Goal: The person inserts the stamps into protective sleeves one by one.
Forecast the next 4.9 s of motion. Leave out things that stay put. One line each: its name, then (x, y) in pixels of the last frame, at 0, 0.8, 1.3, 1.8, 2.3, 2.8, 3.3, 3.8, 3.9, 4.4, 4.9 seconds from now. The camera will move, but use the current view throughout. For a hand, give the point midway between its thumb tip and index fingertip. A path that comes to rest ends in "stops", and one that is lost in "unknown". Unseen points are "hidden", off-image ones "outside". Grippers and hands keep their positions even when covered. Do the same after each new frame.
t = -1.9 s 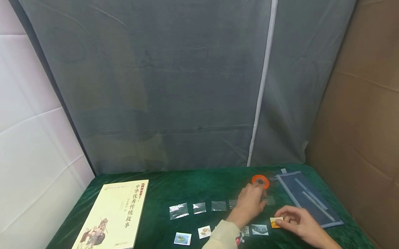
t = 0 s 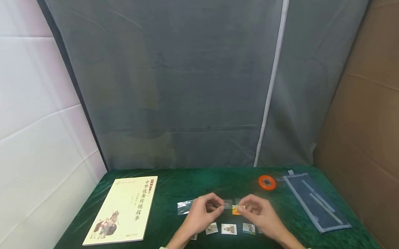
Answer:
yellow-orange stamp: hidden (236, 207) (235, 208) (235, 209) (234, 211) (233, 212) (232, 214) (229, 214) stops
clear plastic sleeve: hidden (221, 207) (222, 208) (222, 209) (223, 210) (224, 211) (224, 213) stops

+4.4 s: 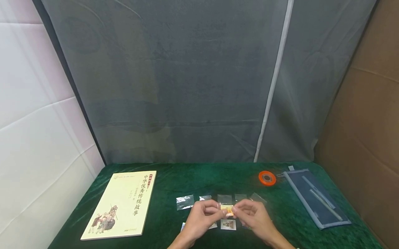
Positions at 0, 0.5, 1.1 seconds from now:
yellow-orange stamp: (227, 210) (227, 210) (253, 216)
clear plastic sleeve: (226, 210) (226, 210) (252, 216)
left hand: (217, 210) (217, 210) (237, 209)
right hand: (224, 208) (223, 207) (244, 208)

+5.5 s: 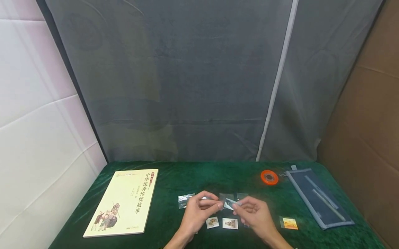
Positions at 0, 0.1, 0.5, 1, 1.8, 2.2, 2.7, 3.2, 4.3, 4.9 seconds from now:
clear plastic sleeve: (217, 203) (217, 203) (220, 205) (222, 206) (224, 207) (225, 209) stops
left hand: (212, 201) (212, 201) (213, 201) (214, 202) (216, 204) (217, 205) (216, 203) (216, 203) (217, 204) (221, 205)

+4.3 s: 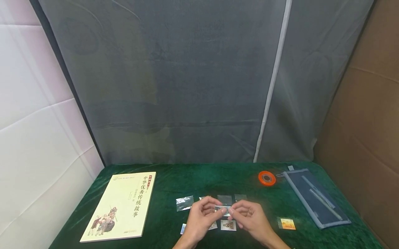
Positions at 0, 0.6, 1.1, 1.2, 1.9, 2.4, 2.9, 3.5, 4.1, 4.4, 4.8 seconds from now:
blue-grey stamp: (224, 210) (226, 211) (257, 218) (262, 220) (266, 224) (265, 224) (270, 223) stops
clear plastic sleeve: (223, 210) (226, 211) (257, 219) (261, 221) (265, 224) (265, 223) (270, 223) stops
white, green and blue stamp: hidden hidden (249, 225) (249, 225) (249, 225) (249, 225) (249, 225) (248, 226) (246, 219) (240, 211) (231, 202)
clear plastic sleeve: (241, 198) (241, 198) (241, 198) (241, 198) (241, 198) (241, 198) (241, 198) (241, 200) (235, 199) (228, 201) (219, 201)
left hand: (215, 206) (219, 206) (246, 214) (250, 215) (251, 217) (250, 215) (234, 199) (232, 197) (230, 195) (219, 197) (210, 199)
right hand: (221, 209) (222, 206) (250, 210) (254, 212) (257, 216) (256, 217) (243, 219) (238, 224) (237, 218) (230, 210) (221, 201)

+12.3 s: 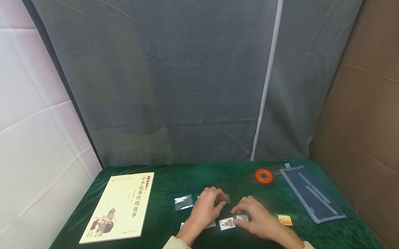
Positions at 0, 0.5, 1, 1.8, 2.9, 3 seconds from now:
white stamp with brown figure: (227, 223) (226, 224) (224, 220) (224, 202) stops
clear plastic sleeve: (226, 199) (223, 199) (220, 197) (211, 203) stops
left hand: (217, 201) (213, 195) (213, 195) (206, 202) stops
right hand: (223, 217) (217, 222) (217, 218) (215, 200) (219, 203) (219, 203)

